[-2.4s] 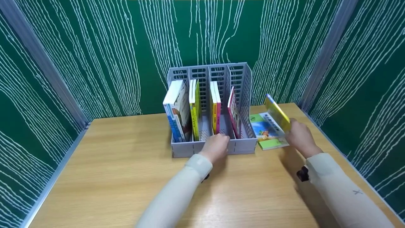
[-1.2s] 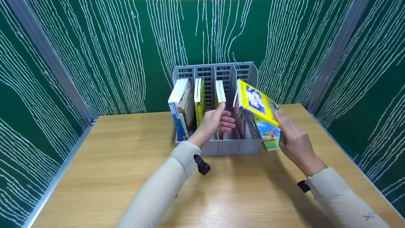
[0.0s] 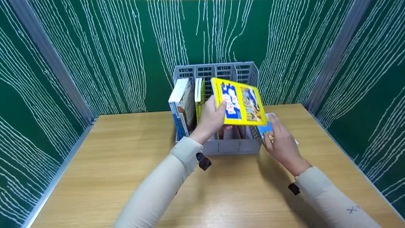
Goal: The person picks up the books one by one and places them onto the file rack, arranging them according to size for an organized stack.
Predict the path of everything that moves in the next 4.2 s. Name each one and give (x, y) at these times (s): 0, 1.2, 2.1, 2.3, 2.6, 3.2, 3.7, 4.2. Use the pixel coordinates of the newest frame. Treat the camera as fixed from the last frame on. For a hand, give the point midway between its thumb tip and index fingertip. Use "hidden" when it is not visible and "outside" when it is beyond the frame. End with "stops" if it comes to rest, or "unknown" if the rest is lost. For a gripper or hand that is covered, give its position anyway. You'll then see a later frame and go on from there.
yellow book: (239, 103) (240, 112) stops
left hand: (233, 97) (243, 106) (245, 113) (245, 112) (246, 119) (243, 139) (238, 140) (238, 140)
right hand: (274, 124) (267, 131) (267, 131) (268, 131) (272, 130) (274, 142) (275, 145) (278, 143)

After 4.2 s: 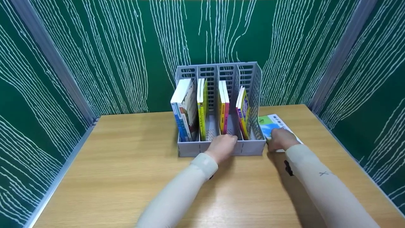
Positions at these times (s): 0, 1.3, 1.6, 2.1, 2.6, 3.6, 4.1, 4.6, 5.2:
green and white picture book: (277, 130) (278, 116) (281, 112) (282, 105) (275, 101) (255, 114) (254, 109) (239, 95) (244, 108)
left hand: (240, 141) (241, 141) (242, 142) (244, 141) (255, 120) (246, 105) (244, 101) (235, 93) (248, 106)
right hand: (281, 145) (300, 127) (302, 126) (303, 120) (298, 117) (281, 127) (283, 122) (281, 126) (271, 134)

